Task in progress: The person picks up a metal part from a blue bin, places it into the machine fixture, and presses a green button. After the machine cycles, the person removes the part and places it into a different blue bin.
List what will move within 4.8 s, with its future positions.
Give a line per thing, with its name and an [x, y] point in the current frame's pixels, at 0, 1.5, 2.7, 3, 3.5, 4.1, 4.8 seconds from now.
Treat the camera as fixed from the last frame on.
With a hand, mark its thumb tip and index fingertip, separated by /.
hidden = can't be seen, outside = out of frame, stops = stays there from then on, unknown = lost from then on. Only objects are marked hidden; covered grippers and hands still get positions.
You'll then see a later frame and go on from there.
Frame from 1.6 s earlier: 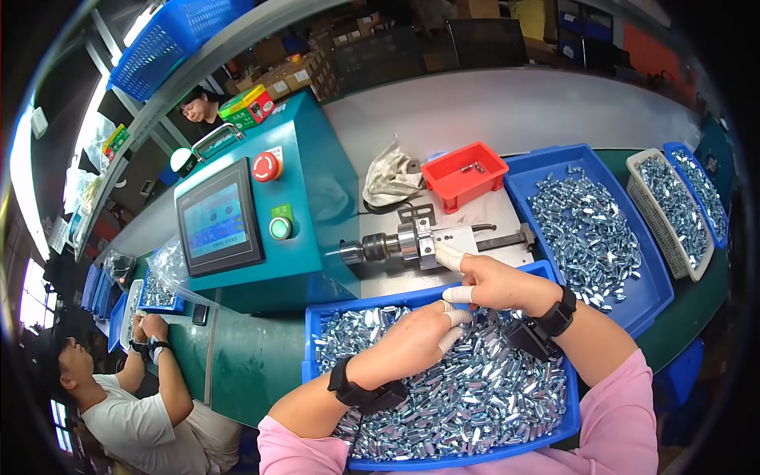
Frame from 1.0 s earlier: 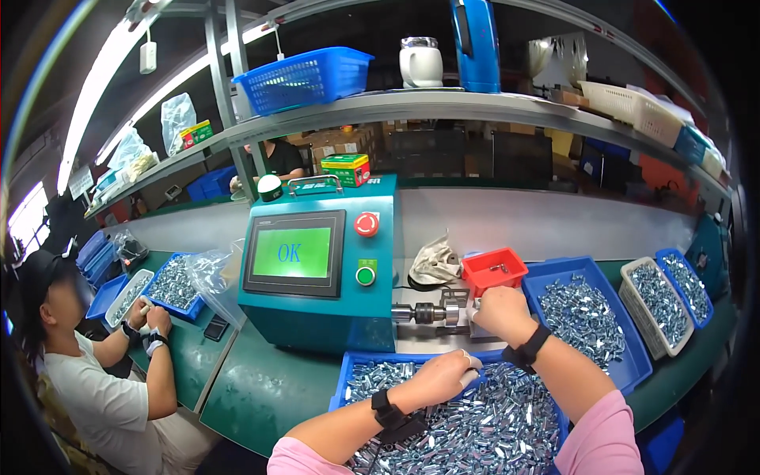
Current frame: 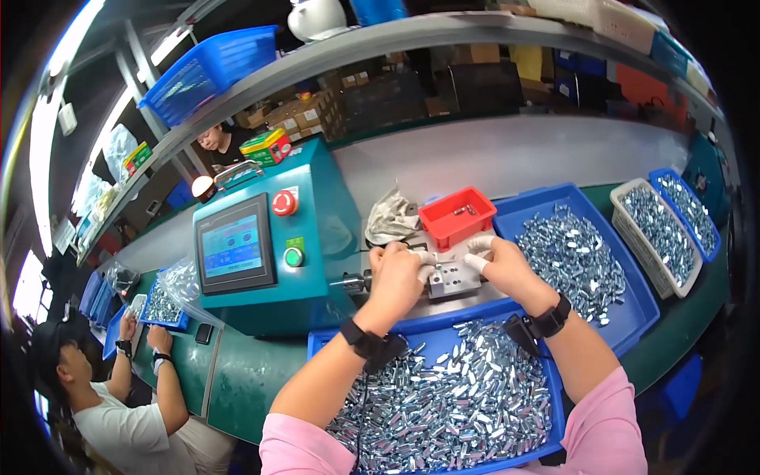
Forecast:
left hand: [429, 269]/[430, 262] [419, 270]/[425, 261] [430, 354]/[427, 342] [433, 352]/[429, 341] [443, 367]/[444, 355] [440, 355]/[443, 343] [429, 274]/[428, 263]
right hand: [465, 259]/[470, 249] [453, 272]/[457, 264] [440, 318]/[426, 281] [440, 315]/[428, 281] [433, 273]/[455, 272] [517, 239]/[534, 237] [452, 262]/[454, 252]

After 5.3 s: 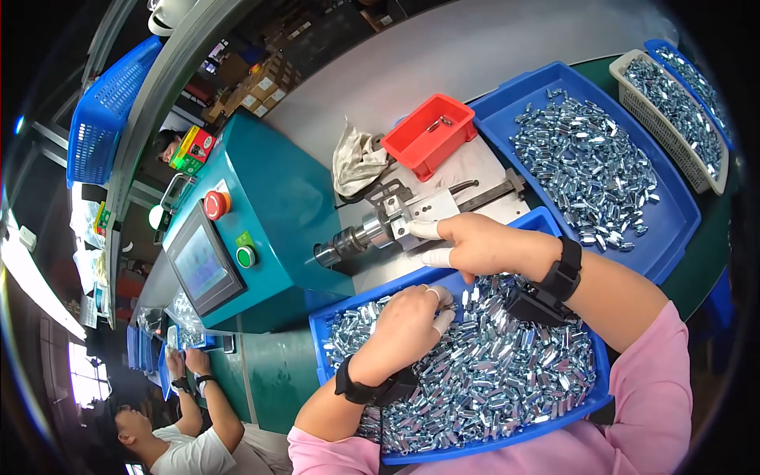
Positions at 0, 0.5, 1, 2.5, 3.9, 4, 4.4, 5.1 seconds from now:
left hand: [450, 316]/[448, 302] [463, 328]/[458, 313] [476, 328]/[477, 311] [399, 208]/[395, 201] [455, 317]/[451, 304] [453, 316]/[449, 302] [453, 314]/[448, 300] [440, 285]/[438, 273]
right hand: [428, 262]/[413, 230] [423, 268]/[402, 225] [430, 217]/[447, 218] [433, 199]/[436, 183] [425, 258]/[410, 223] [425, 241]/[415, 214] [425, 207]/[434, 200] [506, 140]/[519, 140]

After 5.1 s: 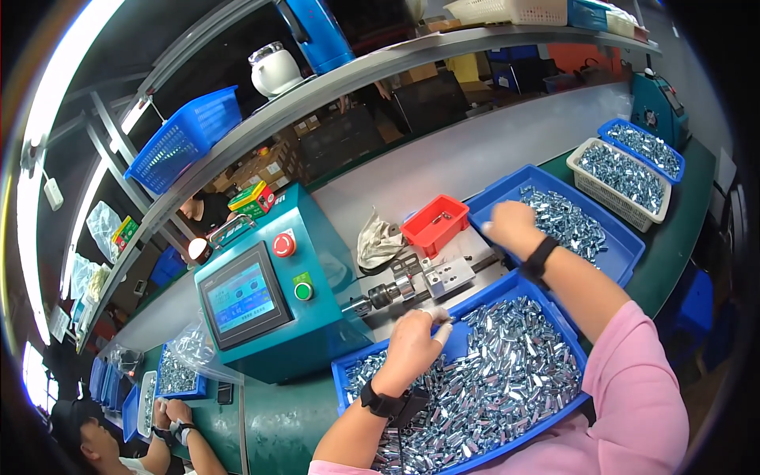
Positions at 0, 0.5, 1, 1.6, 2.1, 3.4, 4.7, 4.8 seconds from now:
sliding metal fixture block: [449, 277] [449, 277] [449, 277] [449, 277] [439, 280] [434, 285] [443, 280] [441, 281]
left hand: [449, 328]/[447, 320] [423, 277]/[423, 269] [580, 353]/[582, 301] [456, 464]/[469, 440] [456, 442]/[465, 415] [464, 357]/[464, 345] [421, 281]/[422, 273] [419, 282]/[420, 274]
right hand: [491, 227]/[500, 226] [584, 175]/[578, 148] [506, 63]/[502, 90] [498, 239]/[496, 232] [440, 283]/[438, 286] [446, 283]/[444, 284] [444, 269]/[449, 276] [446, 269]/[450, 275]

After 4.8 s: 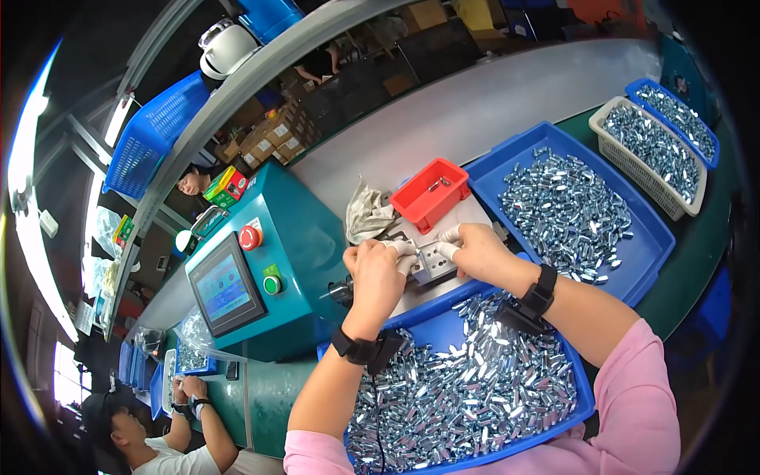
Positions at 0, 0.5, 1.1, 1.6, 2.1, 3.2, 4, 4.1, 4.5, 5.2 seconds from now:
small silver metal part: hidden hidden [444, 323] [425, 331] [402, 341] hidden hidden hidden hidden hidden
left hand: [408, 261]/[409, 252] [440, 295]/[435, 288] [457, 348]/[456, 334] [475, 363]/[471, 343] [406, 351]/[409, 334] [407, 264]/[399, 241] [450, 402]/[482, 392] [447, 387]/[477, 377] [446, 328]/[452, 317] [463, 326]/[458, 317]
right hand: [438, 248]/[445, 252] [439, 257]/[437, 256] [432, 297]/[420, 276] [425, 290]/[417, 271] [415, 266]/[427, 266] [560, 245]/[561, 223] [591, 301]/[588, 267] [570, 311]/[565, 280] [444, 259]/[445, 254] [430, 291]/[419, 267]

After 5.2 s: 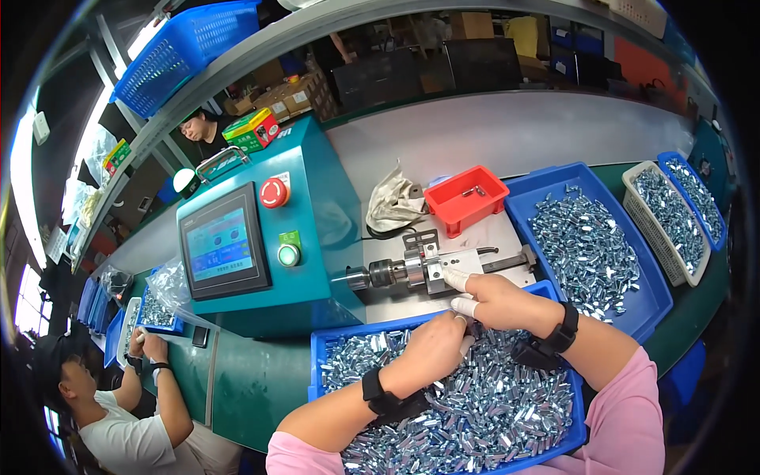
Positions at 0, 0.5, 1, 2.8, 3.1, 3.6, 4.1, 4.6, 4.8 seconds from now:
small silver metal part: hidden hidden hidden hidden hidden hidden hidden [423, 309] [410, 288]
left hand: [470, 342]/[466, 332] [476, 346]/[471, 337] [454, 316]/[459, 310] [442, 298]/[438, 285] [437, 344]/[430, 333] [438, 348]/[437, 338] [446, 349]/[449, 335] [423, 320]/[424, 301] [409, 300]/[407, 283]
right hand: [453, 301]/[444, 273] [452, 311]/[443, 283] [463, 278]/[456, 267] [463, 272]/[460, 268] [458, 294]/[451, 289] [454, 312]/[438, 290] [453, 312]/[435, 282] [456, 260]/[470, 259] [440, 264]/[452, 258]

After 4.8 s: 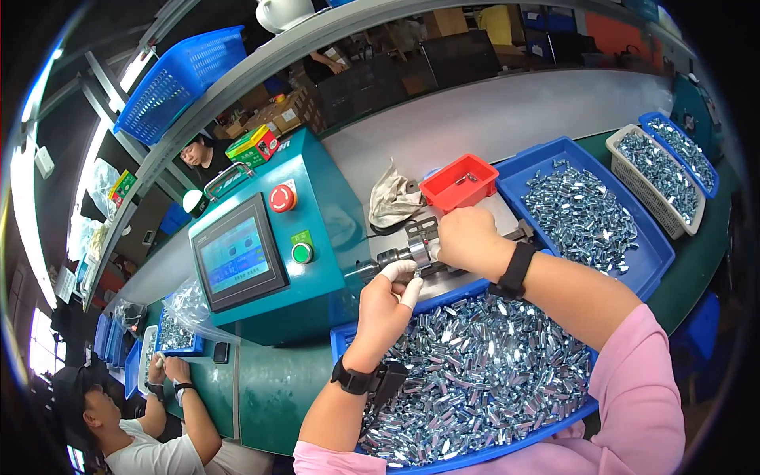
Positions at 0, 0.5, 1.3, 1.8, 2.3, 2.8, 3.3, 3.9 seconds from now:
small silver metal part: [418, 272] [426, 275] [437, 282] [432, 272] [445, 239] hidden hidden hidden
left hand: [419, 283]/[415, 267] [426, 285]/[421, 269] [437, 290]/[434, 275] [433, 278]/[428, 267] [437, 246]/[438, 230] [446, 283]/[439, 276] [447, 327]/[440, 313] [456, 324]/[454, 311]
right hand: [443, 247]/[455, 240] [447, 239]/[459, 236] [442, 246]/[447, 243] [534, 202]/[547, 195] [461, 220]/[462, 212] [460, 254]/[455, 253] [460, 287]/[441, 271] [459, 287]/[440, 266]

